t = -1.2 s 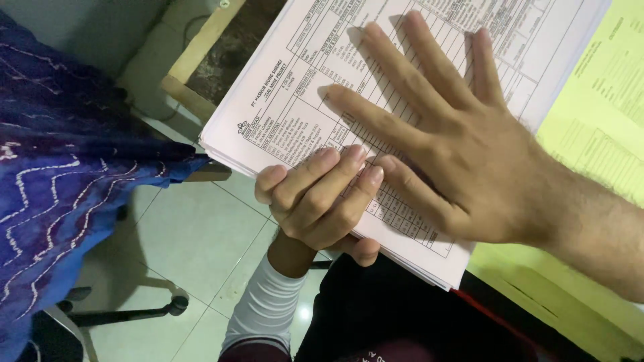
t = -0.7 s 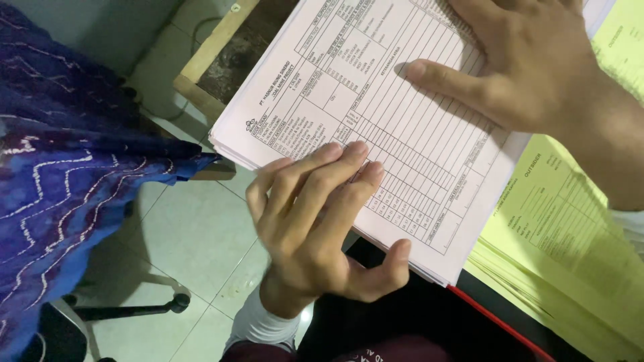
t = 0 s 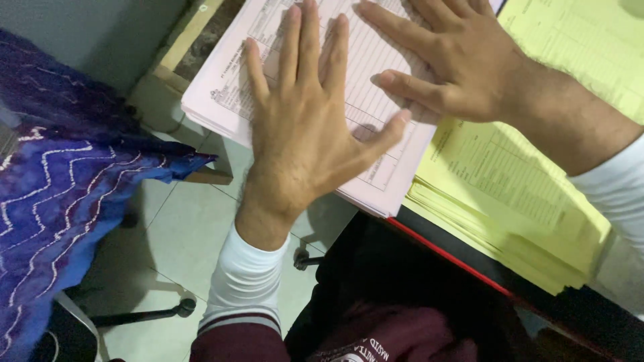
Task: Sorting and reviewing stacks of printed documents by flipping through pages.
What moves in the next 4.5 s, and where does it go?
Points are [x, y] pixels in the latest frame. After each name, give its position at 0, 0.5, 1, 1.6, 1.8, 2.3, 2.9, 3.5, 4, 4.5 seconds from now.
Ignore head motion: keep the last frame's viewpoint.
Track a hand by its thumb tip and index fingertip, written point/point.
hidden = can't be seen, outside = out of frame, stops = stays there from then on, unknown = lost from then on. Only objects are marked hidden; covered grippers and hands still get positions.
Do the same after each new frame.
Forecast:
left hand: [407, 118]/[338, 13] [381, 115]/[370, 45] [455, 136]/[405, 127] outside outside outside outside outside outside outside
right hand: [386, 84]/[362, 7] [554, 274]/[556, 202] unknown

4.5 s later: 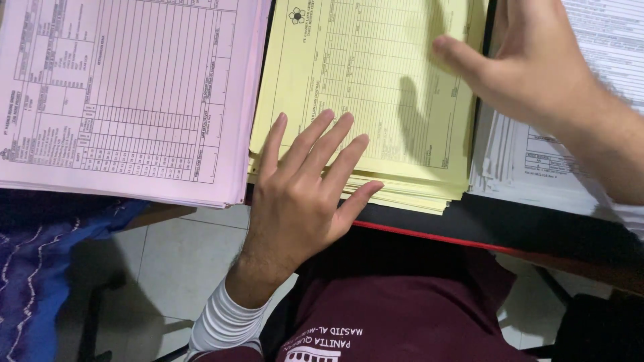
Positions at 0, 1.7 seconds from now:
yellow printed form with flower logo: [370, 72] [369, 55]
left hand: [382, 182]/[362, 140] [379, 166]/[359, 129]

